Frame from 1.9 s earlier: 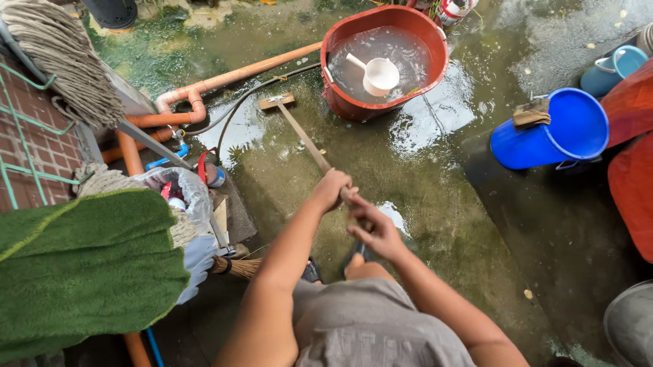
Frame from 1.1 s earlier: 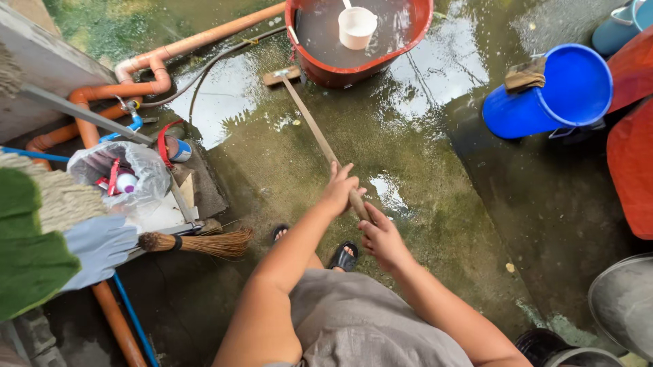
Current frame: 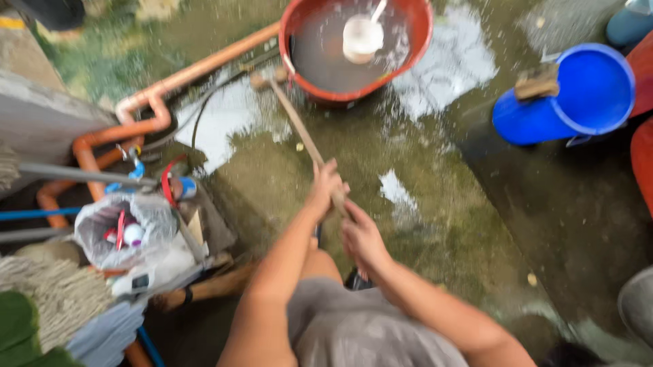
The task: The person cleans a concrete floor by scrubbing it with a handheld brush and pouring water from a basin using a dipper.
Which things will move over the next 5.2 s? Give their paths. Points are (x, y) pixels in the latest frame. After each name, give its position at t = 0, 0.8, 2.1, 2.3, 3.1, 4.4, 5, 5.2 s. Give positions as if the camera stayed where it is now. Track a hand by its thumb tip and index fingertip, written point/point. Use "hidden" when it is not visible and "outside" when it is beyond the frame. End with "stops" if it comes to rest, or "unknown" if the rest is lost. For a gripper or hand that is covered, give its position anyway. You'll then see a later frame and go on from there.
long-handled wooden scrub brush: (303, 135) (269, 108) (380, 293) (379, 248) outside (265, 322) outside outside
left hand: (346, 188)/(341, 189) (332, 167)/(326, 167) (416, 302)/(401, 310) (406, 272)/(396, 280) (476, 346)/(471, 365) (309, 311)/(303, 325) outside outside
right hand: (344, 225)/(345, 203) (331, 197)/(335, 182) outside outside outside outside outside outside

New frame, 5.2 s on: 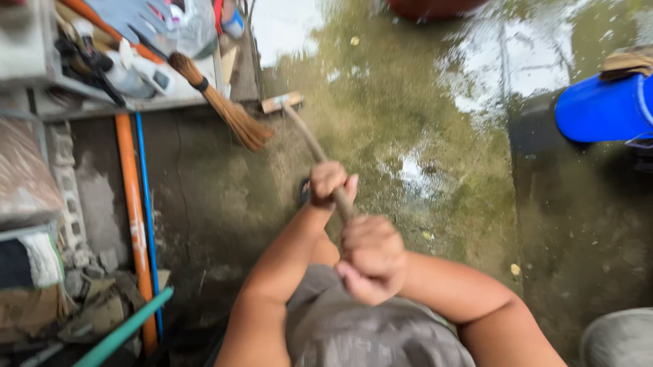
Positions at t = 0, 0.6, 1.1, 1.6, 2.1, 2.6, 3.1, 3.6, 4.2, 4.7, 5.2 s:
long-handled wooden scrub brush: (310, 140) outside outside (383, 143) (408, 292) (299, 231) (294, 184) (319, 152) (256, 191) (280, 217) (341, 252)
left hand: (353, 173)/(337, 185) (303, 49)/(291, 64) (309, 52)/(296, 67) (428, 160)/(420, 175) (454, 261)/(453, 280) (345, 202)/(352, 212) (342, 165)/(349, 171) (391, 121)/(391, 130) (343, 133)/(350, 152) (330, 163)/(334, 169) (392, 195)/(405, 208)
right hand: (341, 271)/(358, 277) (242, 74)/(256, 82) (266, 73)/(273, 70) (477, 237)/(487, 245) outside (417, 259)/(426, 253) (423, 197)/(430, 191) (438, 152)/(445, 151) (388, 170)/(387, 168) (371, 199)/(380, 189) (466, 233)/(465, 229)

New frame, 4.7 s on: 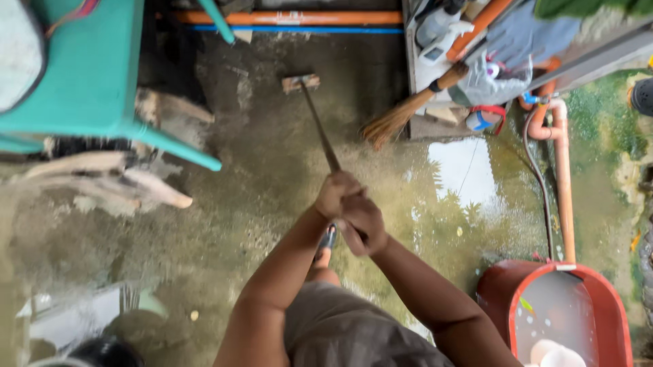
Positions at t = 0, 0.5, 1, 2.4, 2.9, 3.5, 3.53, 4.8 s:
long-handled wooden scrub brush: (322, 136) (286, 190) (266, 165) (258, 331) outside (310, 252) (310, 249) (373, 299)
left hand: (365, 188)/(358, 192) (333, 245)/(319, 258) (324, 217)/(319, 214) (327, 345)/(311, 358) outside (350, 296)/(343, 298) (352, 291)/(345, 293) outside
right hand: (342, 220)/(350, 228) (307, 310)/(309, 309) (293, 252)/(301, 258) outside outside outside/(326, 365) (328, 361)/(327, 355) outside

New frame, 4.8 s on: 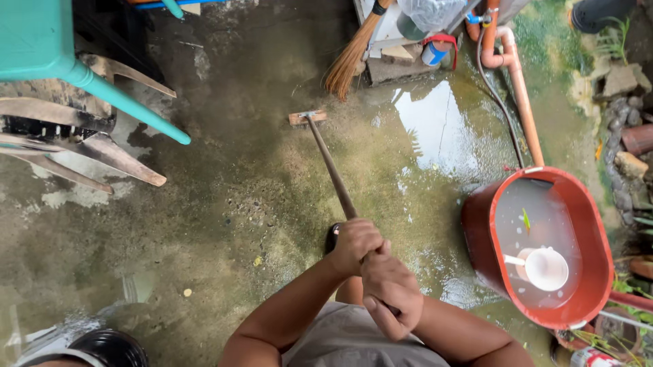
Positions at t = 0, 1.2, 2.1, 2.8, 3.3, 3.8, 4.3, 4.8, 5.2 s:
long-handled wooden scrub brush: (333, 171) (277, 299) (263, 225) (211, 311) (224, 341) (221, 279) (216, 294) (234, 340) (216, 328)
left hand: (387, 243)/(376, 247) (350, 359)/outside (332, 288)/(322, 291) (297, 350)/(285, 365) (312, 365)/outside (305, 306)/(302, 309) (305, 286)/(301, 295) (336, 352)/(329, 361) (296, 329)/(291, 342)
right hand: (377, 297)/(374, 298) outside (292, 357)/(299, 357) outside outside outside (302, 359)/(305, 362) outside outside

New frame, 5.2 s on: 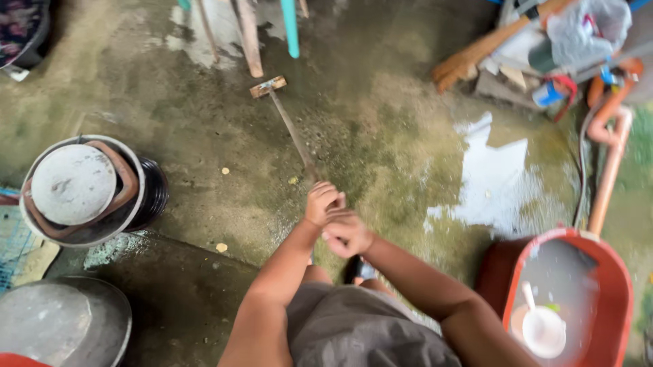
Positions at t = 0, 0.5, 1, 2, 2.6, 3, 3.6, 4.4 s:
long-handled wooden scrub brush: (297, 141) (421, 165) (433, 166) (443, 147) (426, 143) (391, 159) (382, 120) outside
left hand: (342, 195)/(333, 201) (436, 248)/(425, 248) (439, 262)/(423, 261) (426, 228)/(412, 225) (420, 219)/(403, 219) (401, 253)/(384, 253) (385, 195)/(382, 189) (431, 39)/(423, 37)
right hand: (326, 232)/(331, 237) (423, 284)/(425, 282) (428, 291)/(425, 292) (404, 228)/(400, 233) (395, 227)/(394, 233) (379, 290)/(380, 293) (363, 214)/(362, 214) (418, 30)/(419, 28)

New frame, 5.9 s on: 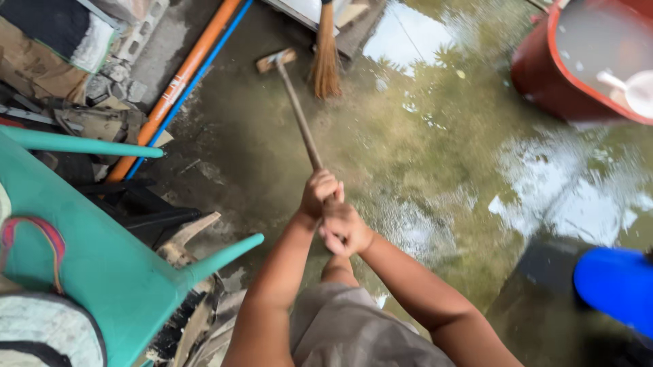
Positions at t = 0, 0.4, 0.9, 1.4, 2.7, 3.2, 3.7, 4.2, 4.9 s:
long-handled wooden scrub brush: (301, 122) (400, 299) (499, 305) (558, 191) (470, 342) (426, 358) outside outside outside
left hand: (340, 183)/(330, 193) outside outside (525, 265)/(513, 263) outside outside outside outside outside
right hand: (326, 233)/(330, 234) outside outside (536, 287)/(529, 283) outside outside outside outside outside

